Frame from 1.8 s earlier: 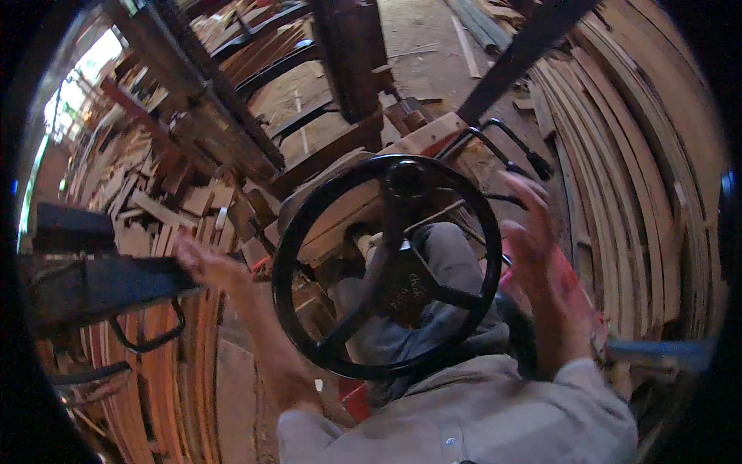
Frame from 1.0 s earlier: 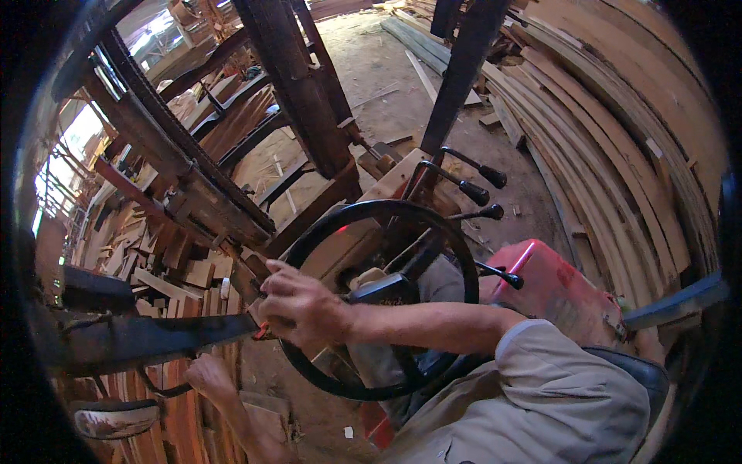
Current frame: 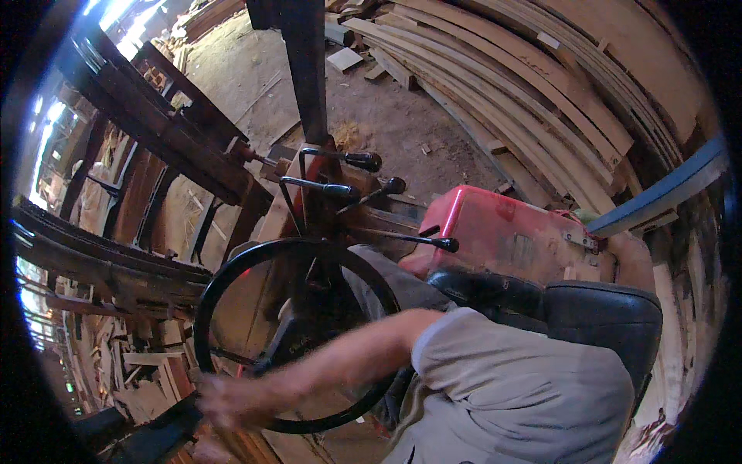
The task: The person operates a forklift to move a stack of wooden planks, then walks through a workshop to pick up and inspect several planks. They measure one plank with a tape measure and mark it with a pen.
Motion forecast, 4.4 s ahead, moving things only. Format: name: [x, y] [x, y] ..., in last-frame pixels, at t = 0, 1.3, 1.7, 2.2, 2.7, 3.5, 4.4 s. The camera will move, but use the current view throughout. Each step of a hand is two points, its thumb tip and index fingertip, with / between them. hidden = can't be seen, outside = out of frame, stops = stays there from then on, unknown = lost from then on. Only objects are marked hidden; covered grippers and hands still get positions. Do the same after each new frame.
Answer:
black steering wheel: [299, 334] [286, 338] [277, 322] [266, 342] stops
bent hydraulic lever with black grip: [339, 191] [339, 191] [339, 191] [312, 191] [254, 156] [180, 114] [190, 151]
left hand: [199, 408]/[206, 424] [166, 403]/[171, 421] [149, 388]/[150, 406] [127, 370]/[123, 382] [101, 343]/[90, 344] [74, 313]/[80, 309] [98, 260]/[96, 262]
right hand: [254, 416]/[235, 407] [198, 425]/[182, 413] [160, 393]/[143, 381] [239, 193]/[225, 180] [191, 149]/[176, 141] [151, 109]/[145, 102] [290, 300]/[306, 309]

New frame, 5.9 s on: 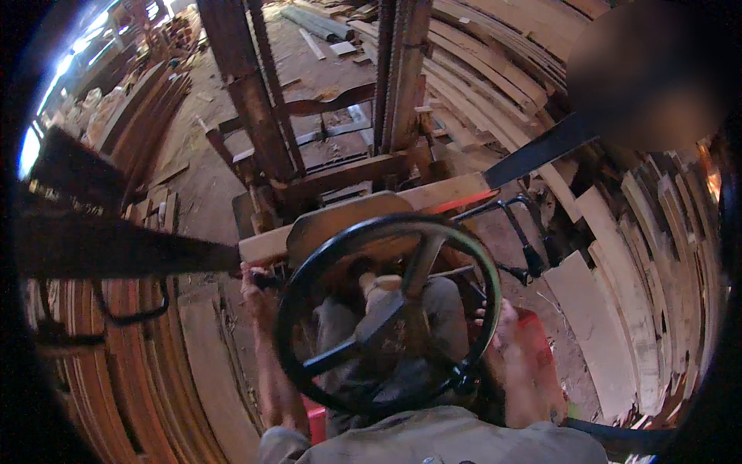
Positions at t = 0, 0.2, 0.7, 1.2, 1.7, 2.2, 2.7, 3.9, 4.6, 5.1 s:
black handbrake lever: [264, 280] [281, 282] hidden hidden hidden hidden hidden hidden hidden hidden
left hand: [236, 267]/[254, 275] [251, 305]/[263, 303] [310, 391]/[301, 393] [321, 380]/[311, 386] [336, 382]/[323, 382] [282, 382]/[288, 383] [190, 323]/[194, 326] [162, 151]/[165, 157] [171, 95]/[172, 103] [172, 84]/[175, 86]
right hand: [494, 305]/[490, 295] [527, 298]/[519, 289] [445, 284]/[449, 245] [248, 377]/[232, 364] [186, 344]/[177, 344] [185, 286]/[182, 286] [172, 227]/[171, 219] [234, 142]/[237, 143] [201, 70]/[206, 69] [184, 68]/[188, 67]

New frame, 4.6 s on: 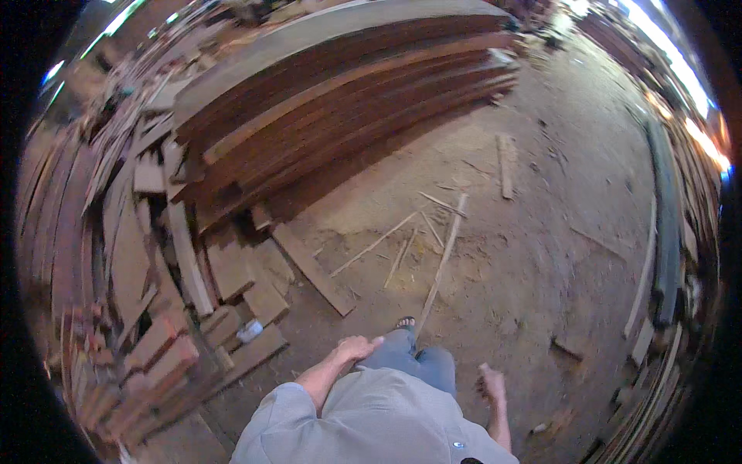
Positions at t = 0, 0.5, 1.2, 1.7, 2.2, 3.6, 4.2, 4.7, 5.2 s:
left hand: [383, 343]/[368, 350] [409, 344]/[405, 358] [348, 277]/[350, 287] [327, 268]/[331, 278] [320, 271]/[327, 282] [478, 84]/[472, 88] [514, 86]/[513, 90] [538, 54]/[537, 59] [536, 60]/[538, 63]
right hand: [483, 372]/[484, 383] [484, 307]/[491, 308] [401, 153]/[409, 164] [375, 163]/[382, 173] [435, 212]/[440, 226] [545, 152]/[539, 156] [598, 119]/[595, 121] [584, 92]/[582, 97] [580, 62]/[579, 66]

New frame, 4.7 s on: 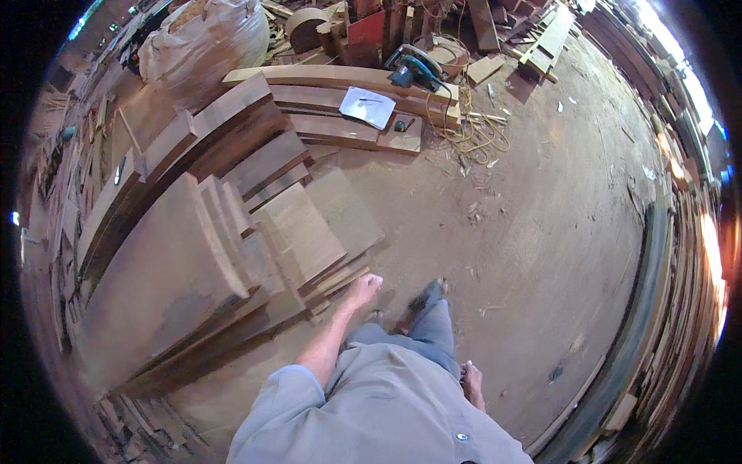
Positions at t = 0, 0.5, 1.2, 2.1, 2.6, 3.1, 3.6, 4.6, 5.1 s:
left hand: [378, 282]/[377, 285] [381, 274]/[386, 282] [397, 171]/[398, 184] [428, 192]/[415, 197] stops
right hand: [470, 361]/[461, 366] [540, 220]/[534, 229] [464, 137]/[469, 148] [454, 169]/[456, 167] [451, 172]/[453, 171] stops

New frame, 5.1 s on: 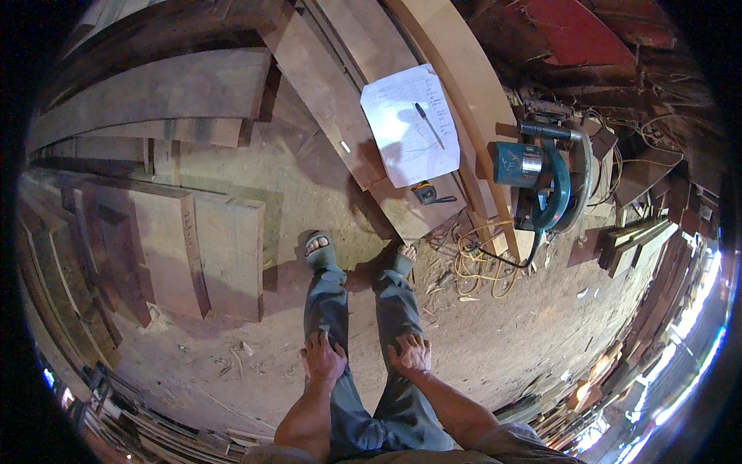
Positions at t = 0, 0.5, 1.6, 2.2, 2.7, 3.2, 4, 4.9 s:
left hand: [337, 347]/[323, 333] [336, 346]/[322, 333] [337, 345]/[323, 332] [338, 345]/[323, 332] [339, 346]/[324, 330] [339, 346]/[324, 331] [338, 345]/[323, 331] [323, 219]/[307, 208]

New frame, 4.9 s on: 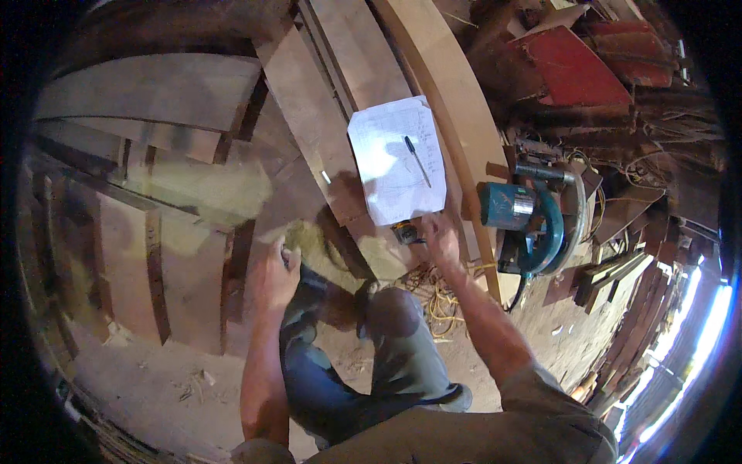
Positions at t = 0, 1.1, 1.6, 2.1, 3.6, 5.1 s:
ballpoint pen with black cap: [417, 160] [417, 159] [416, 158] [478, 129] [488, 124] [309, 196]
left hand: [297, 252]/[281, 239] [232, 237]/[217, 227] [237, 225]/[225, 217] [240, 220]/[227, 211] [250, 217]/[234, 208] [284, 276]/[266, 264]
right hand: [423, 223]/[425, 225] [425, 194]/[426, 186] [427, 175]/[430, 174] [472, 137]/[471, 141] [478, 120]/[484, 118] [284, 207]/[300, 180]

